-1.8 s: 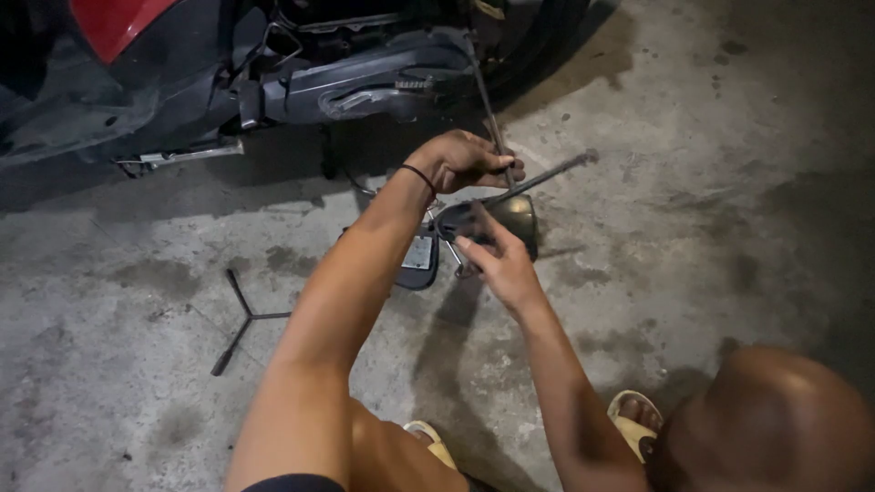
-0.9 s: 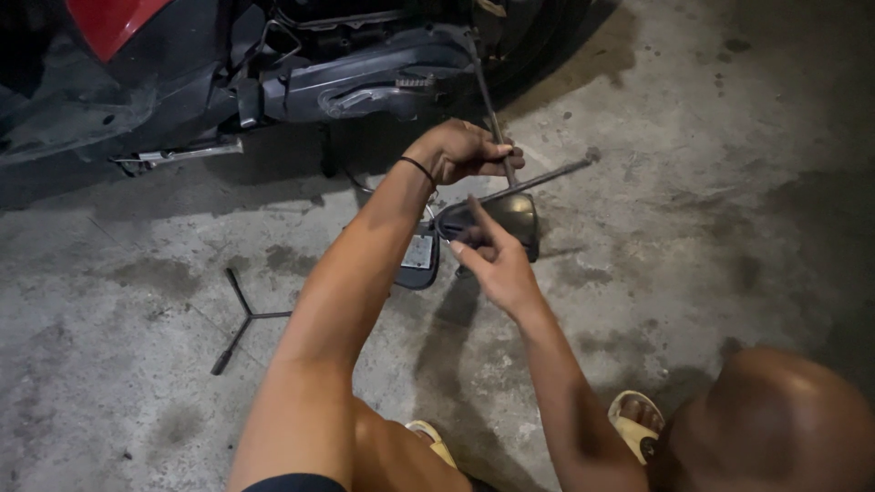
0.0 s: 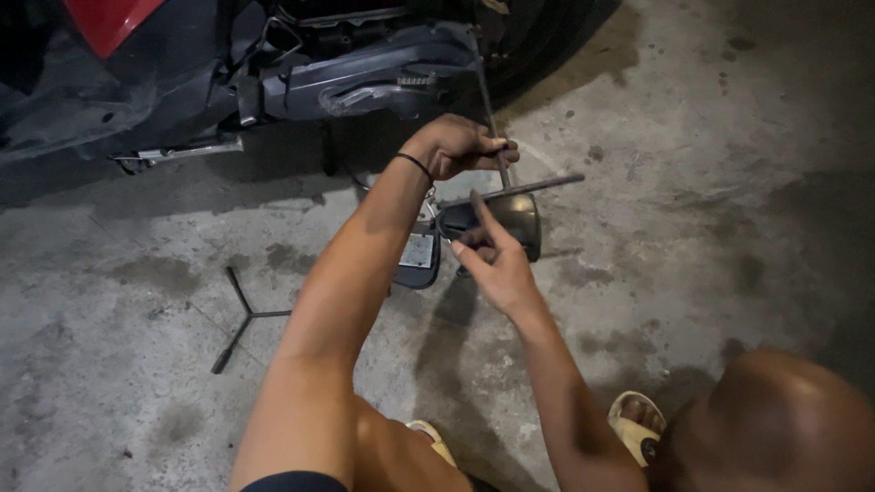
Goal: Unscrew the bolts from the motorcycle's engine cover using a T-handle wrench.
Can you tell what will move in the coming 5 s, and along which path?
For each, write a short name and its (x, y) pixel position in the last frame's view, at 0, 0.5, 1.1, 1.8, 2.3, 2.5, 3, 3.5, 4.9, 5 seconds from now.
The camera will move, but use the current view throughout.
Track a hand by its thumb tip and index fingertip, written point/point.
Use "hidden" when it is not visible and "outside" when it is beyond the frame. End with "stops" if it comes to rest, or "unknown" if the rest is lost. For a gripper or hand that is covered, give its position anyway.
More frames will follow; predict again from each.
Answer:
left hand: (514, 137)/(508, 142) (510, 133)/(505, 141) (506, 133)/(499, 140) (504, 134)/(502, 142) (538, 155)/(522, 159) (521, 173)/(509, 166) (519, 168)/(513, 152) (516, 166)/(508, 156) (524, 173)/(515, 165) (524, 171)/(517, 162)
right hand: (459, 247)/(479, 196) (497, 218)/(532, 187) (466, 245)/(483, 210) (453, 247)/(479, 193) (453, 242)/(477, 192) (453, 239)/(480, 190) (460, 245)/(488, 214) (511, 209)/(551, 172) (491, 220)/(500, 186) (491, 222)/(502, 189)

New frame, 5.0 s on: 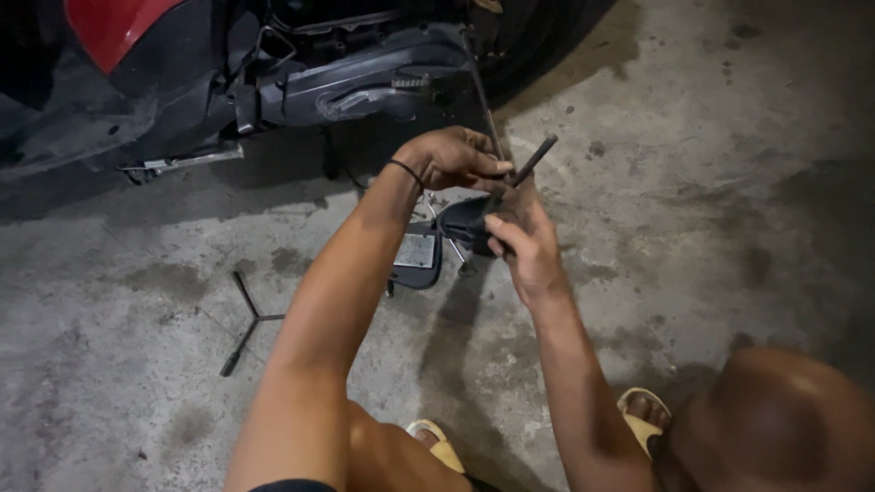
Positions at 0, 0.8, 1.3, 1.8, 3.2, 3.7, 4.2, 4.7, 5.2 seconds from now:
left hand: (520, 168)/(515, 159) (517, 165)/(507, 164) (515, 162)/(513, 155) (509, 155)/(514, 147) (512, 166)/(506, 160) (507, 162)/(502, 160) (503, 158)/(496, 160) (503, 160)/(500, 161) (502, 159)/(489, 161)
right hand: (487, 220)/(498, 187) (479, 228)/(482, 215) (482, 228)/(518, 167) (489, 223)/(494, 204) (483, 220)/(530, 175) (460, 237)/(473, 199) (510, 208)/(527, 179) (450, 246)/(461, 195) (503, 214)/(525, 186)

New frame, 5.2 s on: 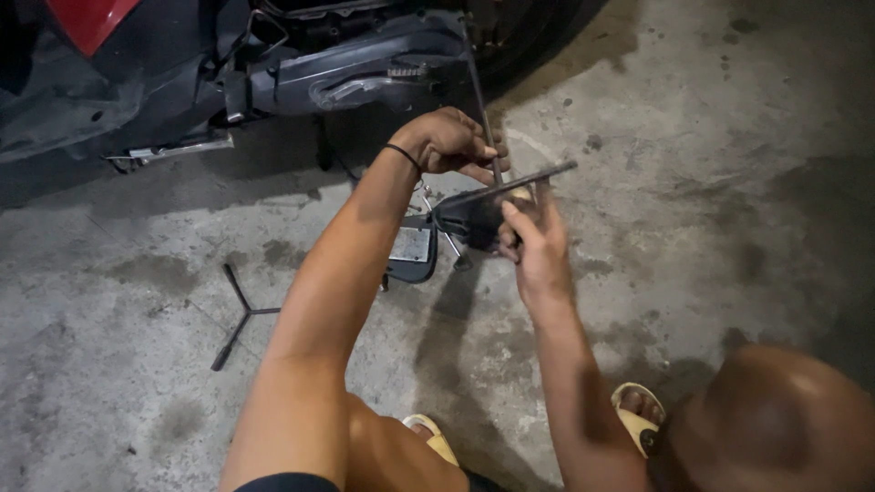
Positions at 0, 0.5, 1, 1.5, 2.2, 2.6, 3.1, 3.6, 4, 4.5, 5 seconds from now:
right hand: (505, 208)/(527, 181) (443, 247)/(462, 197) (491, 217)/(500, 193) (476, 227)/(481, 203) (445, 242)/(470, 184) (481, 223)/(489, 213) (449, 239)/(484, 173) (487, 221)/(498, 214) (443, 245)/(475, 172) (483, 221)/(495, 206) (438, 253)/(465, 195)

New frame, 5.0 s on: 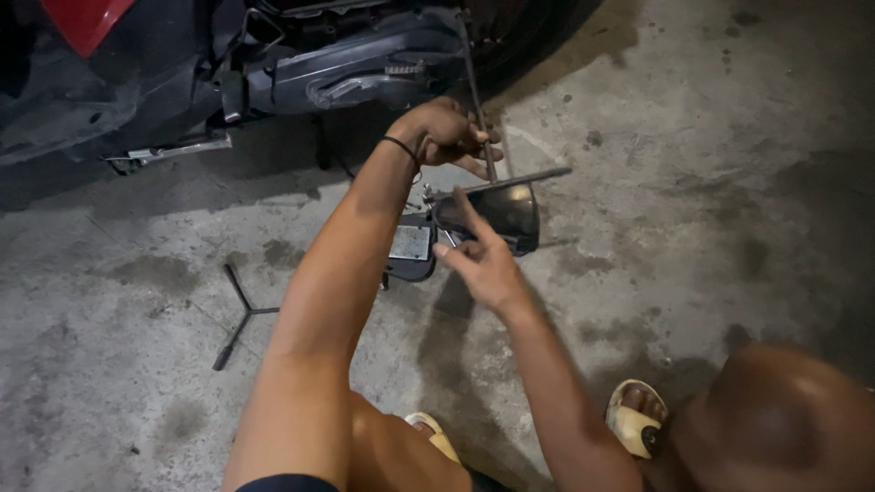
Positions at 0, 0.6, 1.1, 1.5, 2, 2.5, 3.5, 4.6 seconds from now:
long metal T-handle wrench: (480, 119) (476, 121) (463, 123) (464, 120) (454, 126) (458, 125) (459, 129) (456, 132)
left hand: (491, 139)/(490, 136) (492, 146)/(489, 144) (484, 168)/(474, 162) (483, 166)/(479, 160) (481, 174)/(477, 172) (478, 166)/(478, 164) (482, 166)/(473, 153) (476, 162)/(467, 148)
right hand: (438, 247)/(464, 189) (477, 211)/(496, 182) (486, 200)/(518, 175) (462, 211)/(488, 159) (420, 241)/(434, 192) (463, 226)/(461, 208) (472, 223)/(471, 209) (483, 226)/(488, 207)

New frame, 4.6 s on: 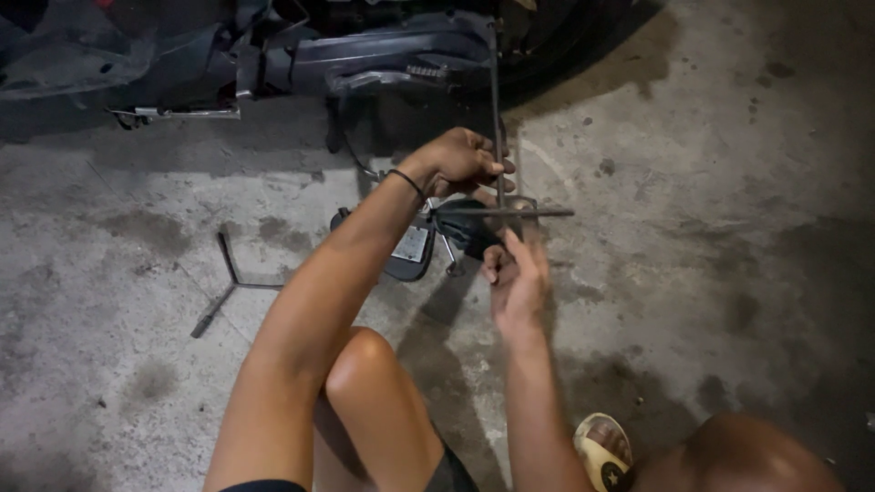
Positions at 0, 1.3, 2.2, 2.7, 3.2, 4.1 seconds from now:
left hand: (514, 172)/(505, 155) (511, 181)/(504, 178) (514, 185)/(500, 160) (510, 175)/(508, 164) (510, 170)/(509, 159) (513, 169)/(505, 148)
right hand: (509, 237)/(516, 219) (521, 226)/(540, 196) (450, 251)/(457, 204) (508, 233)/(511, 221) (490, 235)/(516, 181) (499, 224)/(532, 181)

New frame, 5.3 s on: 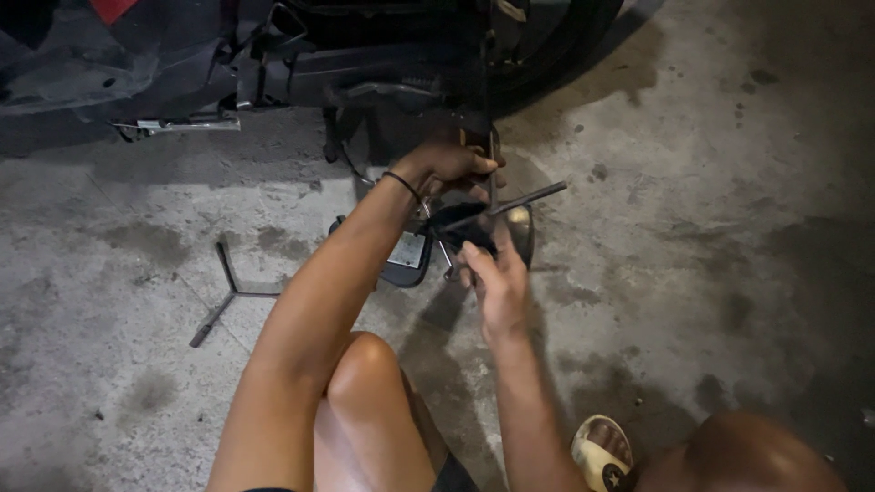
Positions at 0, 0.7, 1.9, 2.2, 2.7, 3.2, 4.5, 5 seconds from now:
left hand: (506, 161)/(492, 155) (509, 190)/(507, 176) (519, 183)/(509, 169) (512, 177)/(502, 158) (508, 174)/(494, 150) (502, 172)/(494, 150) (509, 189)/(501, 169) (513, 191)/(505, 174)
right hand: (469, 251)/(484, 219) (500, 227)/(542, 187) (470, 247)/(495, 197) (467, 250)/(477, 222) (475, 247)/(510, 195) (478, 244)/(490, 219) (504, 236)/(505, 210) (467, 247)/(484, 200)

